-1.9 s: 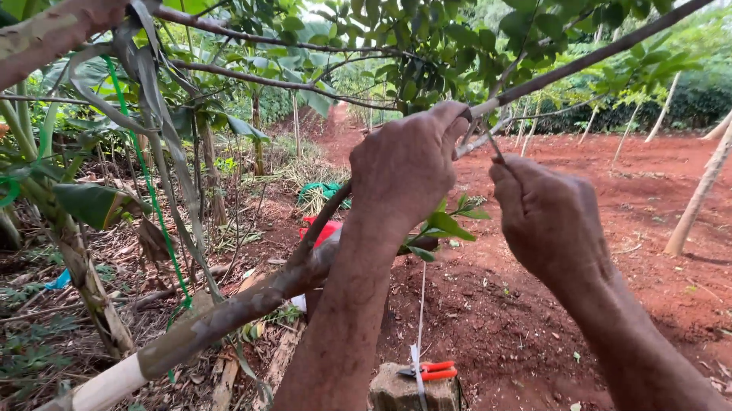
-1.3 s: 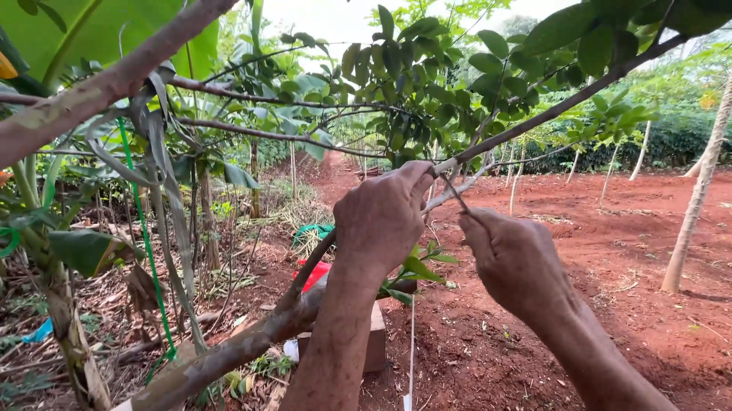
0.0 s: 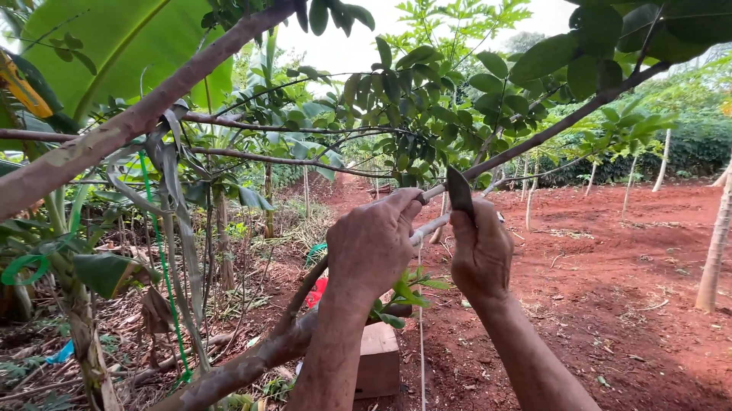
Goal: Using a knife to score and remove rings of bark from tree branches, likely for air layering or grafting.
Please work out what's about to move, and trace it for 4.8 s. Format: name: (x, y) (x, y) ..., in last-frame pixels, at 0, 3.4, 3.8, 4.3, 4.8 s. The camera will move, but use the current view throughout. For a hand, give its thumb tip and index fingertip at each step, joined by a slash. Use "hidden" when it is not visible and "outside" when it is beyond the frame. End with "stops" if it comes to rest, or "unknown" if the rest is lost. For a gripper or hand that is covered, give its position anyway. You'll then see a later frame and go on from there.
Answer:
knife with dark handle: (462, 203) hidden (392, 203) stops
left hand: (418, 199)/(419, 197) (382, 181)/(381, 181) (373, 196)/(377, 182) (368, 200)/(377, 192) (371, 202)/(380, 185)

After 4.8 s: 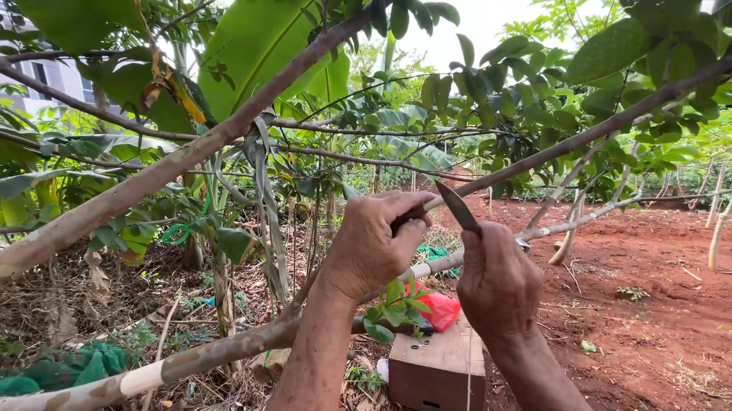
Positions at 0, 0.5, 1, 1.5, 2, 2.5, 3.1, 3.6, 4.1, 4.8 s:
knife with dark handle: (469, 223) (457, 234) (504, 248) (483, 215) (450, 192) (456, 191) (481, 249) (518, 248) (499, 217) (488, 211)
left hand: (425, 220)/(441, 201) (436, 222)/(446, 202) (457, 208)/(450, 192) (460, 207)/(452, 197) (451, 209)/(453, 202) (455, 212)/(457, 204) (456, 213)/(461, 198) (475, 213)/(464, 198) (464, 213)/(469, 197) (454, 212)/(462, 196)
right hand: (470, 237)/(471, 244) (458, 246)/(457, 250) (505, 260)/(495, 278) (485, 205)/(474, 231) (454, 184)/(468, 220) (459, 178)/(488, 210) (473, 210)/(470, 247) (506, 259)/(504, 259) (492, 219)/(490, 215) (473, 212)/(470, 210)

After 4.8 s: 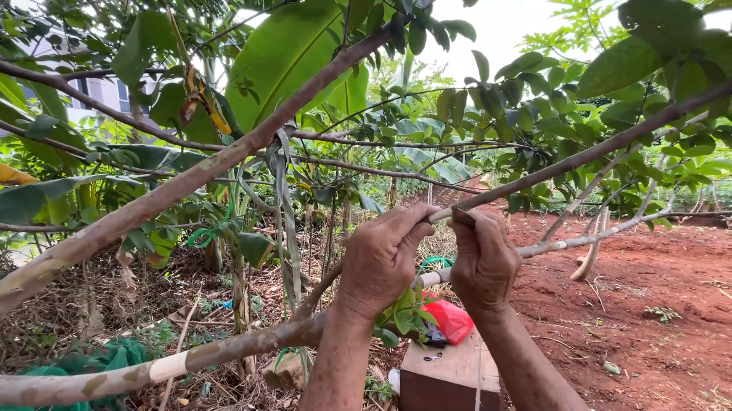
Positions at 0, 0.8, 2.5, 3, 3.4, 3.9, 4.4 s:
knife with dark handle: (467, 220) (457, 236) hidden (463, 328) (454, 233) (450, 229) (459, 218)
left hand: (430, 219)/(438, 207) (433, 223)/(434, 209) (441, 217)/(434, 225) (424, 212)/(416, 205) (437, 217)/(426, 213) (427, 227)/(415, 219) (415, 223)/(407, 219)
right hand: (454, 221)/(452, 219) (467, 254)/(465, 256) unknown

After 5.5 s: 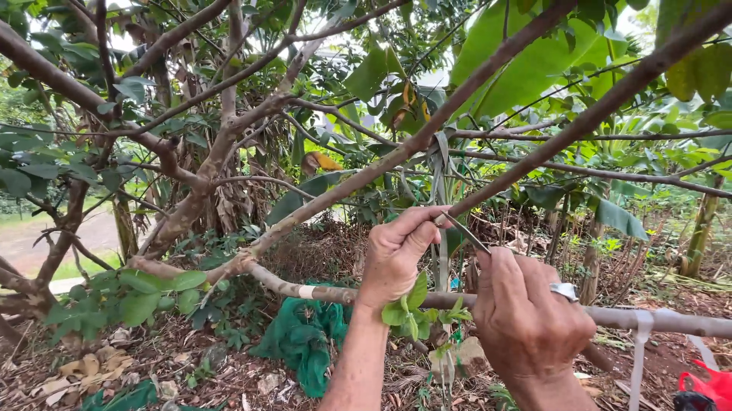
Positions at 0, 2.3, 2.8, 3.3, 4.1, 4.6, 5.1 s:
knife with dark handle: (476, 242) hidden hidden outside outside outside outside
left hand: (437, 226)/(448, 210) outside/(627, 408) outside outside outside outside outside

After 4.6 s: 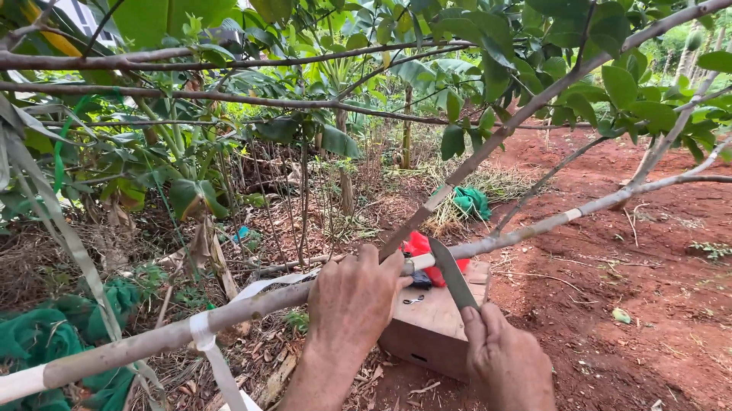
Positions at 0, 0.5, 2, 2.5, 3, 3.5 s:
knife with dark handle: (462, 295) (457, 302) (448, 298) (497, 320) (414, 285) (422, 297)
left hand: (411, 281)/(385, 267) (413, 282)/(392, 264) (415, 284)/(388, 268) (421, 279)/(390, 270) (410, 280)/(399, 249) (413, 275)/(400, 249)
right hand: (468, 312)/(479, 337) (456, 321)/(453, 334) (459, 315)/(480, 354) (499, 337)/(497, 349) (415, 284)/(409, 303) (418, 286)/(414, 309)

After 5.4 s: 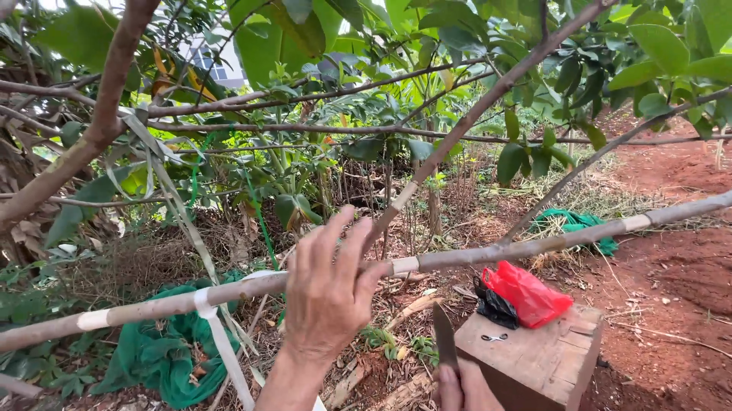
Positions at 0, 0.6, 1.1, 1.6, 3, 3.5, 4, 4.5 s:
knife with dark handle: (447, 348) (429, 323) (415, 329) (414, 323) hidden hidden (491, 364) (433, 278)
left hand: (390, 264)/(364, 219) (379, 298)/(348, 283) (376, 300)/(346, 274) (378, 296)/(350, 272) (429, 286)/(451, 281) (421, 273)/(429, 273) (391, 278)/(369, 264) (409, 314)/(371, 291)
right hand: (446, 365)/(434, 375) (437, 344)/(434, 356) (417, 331)/(414, 356) (414, 327)/(413, 354) unknown

